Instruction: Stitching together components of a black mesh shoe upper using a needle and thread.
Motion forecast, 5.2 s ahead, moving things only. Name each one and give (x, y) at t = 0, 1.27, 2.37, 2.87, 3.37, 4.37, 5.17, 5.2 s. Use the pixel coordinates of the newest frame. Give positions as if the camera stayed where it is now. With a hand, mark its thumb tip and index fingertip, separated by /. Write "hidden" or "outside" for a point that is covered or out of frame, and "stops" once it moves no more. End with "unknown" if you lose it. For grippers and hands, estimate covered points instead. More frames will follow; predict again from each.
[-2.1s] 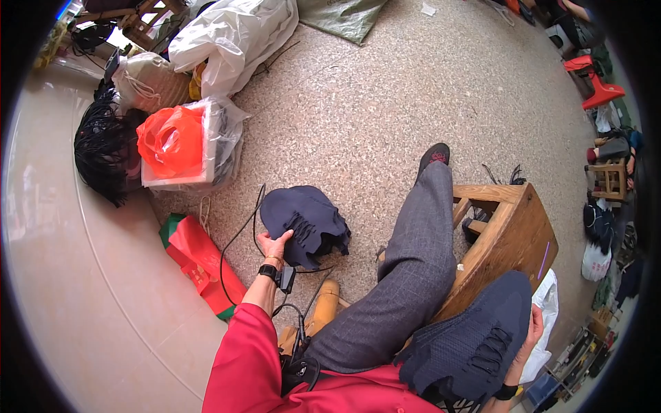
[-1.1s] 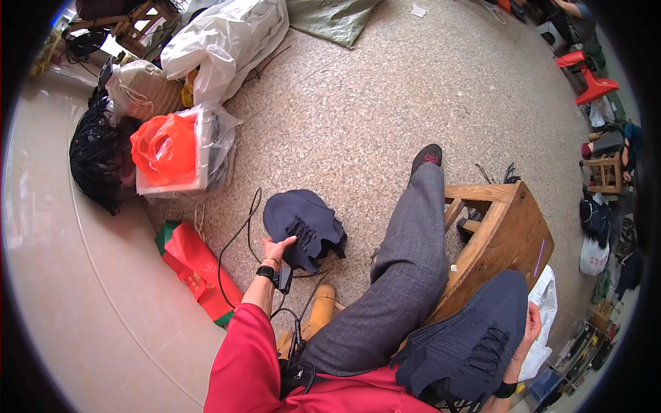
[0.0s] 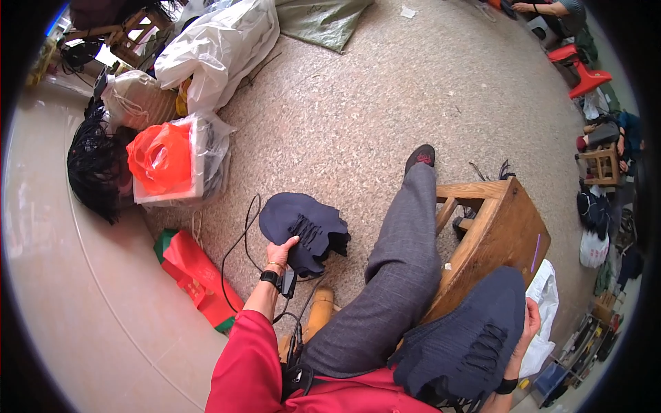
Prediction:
stack of navy mesh shoe uppers: (303, 229) (458, 281) (475, 358) (469, 341) (464, 338) (485, 344) stops
stack of navy mesh shoe uppers: (468, 340) (518, 361) (495, 352) (492, 339) hidden hidden hidden hidden
left hand: (297, 236)/(288, 232) (432, 342)/(442, 254) (439, 353)/(443, 290) (443, 339)/(444, 281) (455, 348)/(447, 279) (471, 357)/(470, 281) (465, 311)/(456, 265) (464, 313)/(455, 265)
right hand: (524, 304)/(522, 302) (553, 365)/(540, 322) (512, 398)/(494, 373) (507, 373)/(497, 349) (498, 355)/(493, 342) (512, 348)/(516, 342) (524, 354)/(528, 349) (524, 355)/(527, 349)

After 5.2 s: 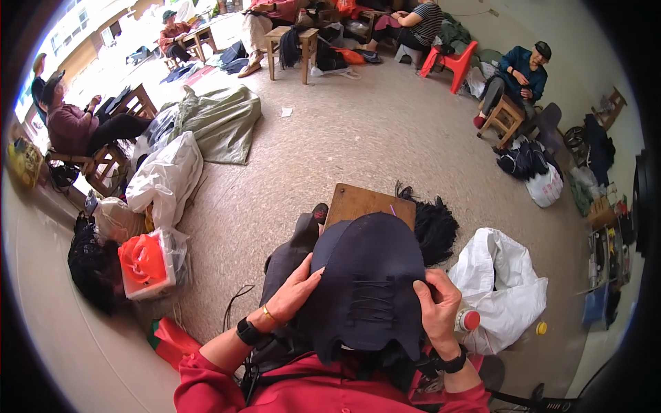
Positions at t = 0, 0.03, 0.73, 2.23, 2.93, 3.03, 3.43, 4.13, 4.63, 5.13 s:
stack of navy mesh shoe uppers: (364, 289) (365, 289) (360, 295) (363, 295) (368, 288) (364, 288) (363, 288) (362, 291) (355, 300) (365, 297)
navy shoe upper with gray toe lining: hidden hidden hidden hidden hidden hidden hidden (364, 286) (406, 281) (467, 243)
left hand: (323, 269)/(317, 251) (324, 271)/(317, 251) (335, 287)/(326, 248) (343, 270)/(328, 258) (328, 253)/(330, 241) (330, 253)/(331, 240) (348, 273)/(344, 245) (340, 283)/(341, 256) (340, 274)/(336, 274) (366, 306)/(354, 297)
right hand: (415, 282)/(419, 277) (416, 282)/(420, 278) (402, 295)/(406, 279) (430, 279)/(423, 269) (414, 277)/(407, 266) (405, 277)/(401, 270) (397, 280)/(408, 277) (400, 283)/(407, 276) (441, 284)/(436, 272) (500, 246)/(510, 247)

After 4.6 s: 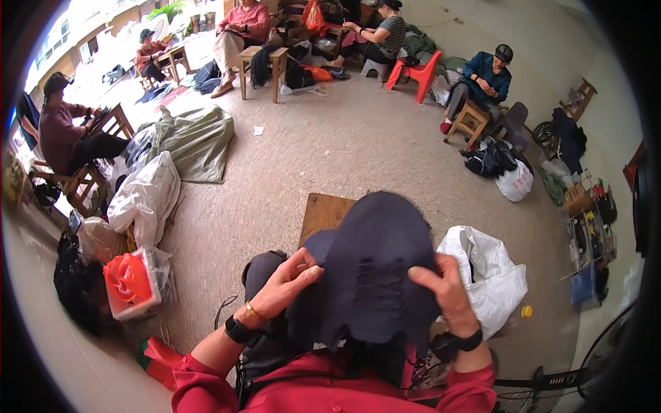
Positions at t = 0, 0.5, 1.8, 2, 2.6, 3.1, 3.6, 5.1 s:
navy shoe upper with gray toe lining: (380, 271) (430, 228) (357, 272) (355, 273) (350, 268) (348, 268) (350, 273) hidden
pale rubber band: hidden hidden (351, 277) (364, 282) (346, 270) (343, 272) (340, 281) (402, 263)
left hand: (319, 271)/(316, 272) (347, 299)/(335, 291) (322, 286)/(332, 278) (329, 268)/(330, 284) (326, 294)/(325, 304) (336, 309)/(328, 299) (318, 276)/(302, 263) (323, 281)/(291, 255)
right hand: (412, 270)/(407, 260) (459, 226)/(470, 227) (356, 314)/(349, 300) (369, 320)/(361, 300) (343, 292)/(345, 281) (340, 290)/(344, 285) (334, 308)/(337, 295) (367, 288)/(395, 263)

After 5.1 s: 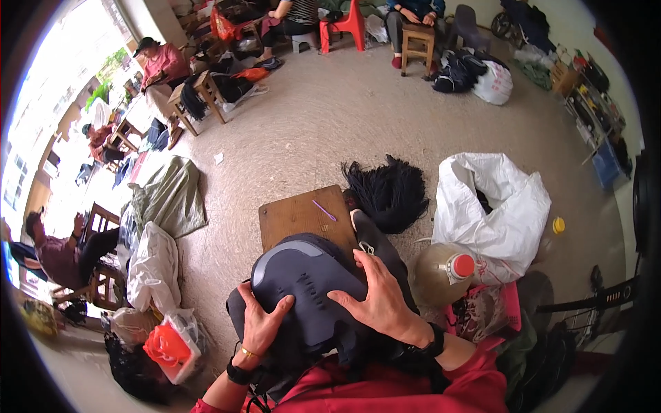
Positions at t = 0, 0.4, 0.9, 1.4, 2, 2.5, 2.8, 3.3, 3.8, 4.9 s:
stack of navy mesh shoe uppers: (308, 299) (296, 302) (298, 306) (306, 309) (313, 309) (321, 319) stops
pale rubber band: (366, 249) (362, 257) (363, 256) (353, 259) (306, 231) (309, 247) (310, 246) (322, 242) (298, 283) (303, 301)
left hand: (292, 298)/(257, 282) (285, 308)/(246, 284) (288, 311)/(248, 284) (297, 322)/(253, 297) (304, 327)/(260, 298) (311, 330)/(266, 297) (313, 328)/(268, 294) (305, 326)/(295, 309) (303, 298)/(288, 281) (295, 307)/(291, 305)
right hand: (334, 292)/(358, 252) (324, 310)/(347, 264) (326, 310)/(351, 260) (337, 313)/(350, 264) (307, 269)/(303, 242) (312, 275)/(310, 255) (317, 272)/(312, 251) (325, 236)/(317, 227) (303, 277)/(298, 275) (317, 323)/(309, 294)

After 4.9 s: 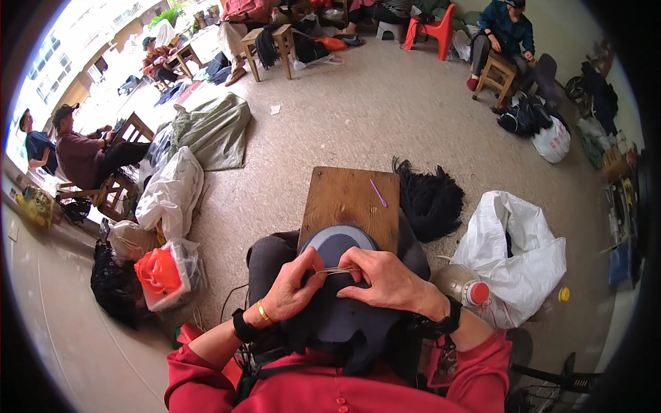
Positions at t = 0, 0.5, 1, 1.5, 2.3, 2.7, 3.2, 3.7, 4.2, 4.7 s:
pale rubber band: (336, 271) (336, 281) (336, 299) (334, 304) (337, 216) (342, 222) stops
left hand: (325, 274)/(321, 271) (332, 300)/(329, 283) (333, 314)/(325, 307) (329, 317)/(318, 309) (320, 224)/(311, 225) (326, 227)/(313, 230) (327, 230)/(315, 234) (327, 232)/(318, 238) (331, 239)/(316, 236) (337, 250)/(308, 242)
right hand: (341, 296)/(345, 266) (351, 325)/(345, 285) (354, 332)/(344, 300) (350, 331)/(347, 307) (358, 212)/(372, 217) (358, 215)/(363, 223) (350, 216)/(356, 222) (349, 216)/(355, 223) (356, 221)/(360, 234) (354, 216)/(377, 239)

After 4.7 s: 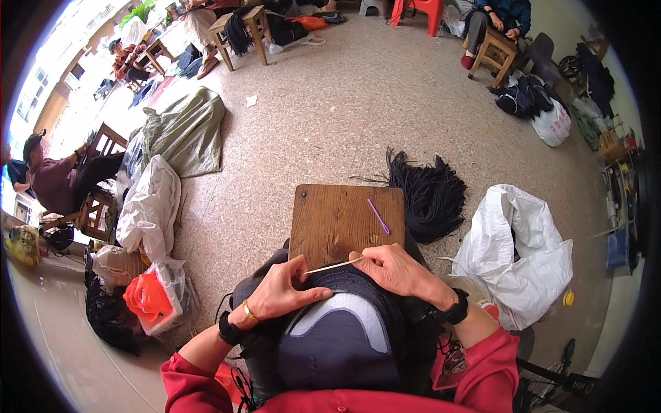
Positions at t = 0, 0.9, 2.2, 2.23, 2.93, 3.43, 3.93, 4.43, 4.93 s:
pale rubber band: (334, 265) (339, 304) (342, 338) (342, 338) (341, 341) (343, 348) (344, 346) stops
left hand: (331, 294)/(297, 284) (326, 325)/(293, 305) (315, 328)/(285, 326) (315, 328)/(285, 327) (315, 362)/(288, 328) (311, 339)/(278, 341) (309, 339)/(283, 339) (310, 337)/(284, 334) (309, 338)/(283, 333)
right hand: (350, 256)/(377, 273) (366, 303)/(393, 296) (364, 376)/(404, 352) (363, 374)/(403, 351) (373, 352)/(407, 351) (376, 357)/(404, 350) (380, 360)/(405, 344) (378, 358)/(402, 326) (380, 354)/(396, 315)

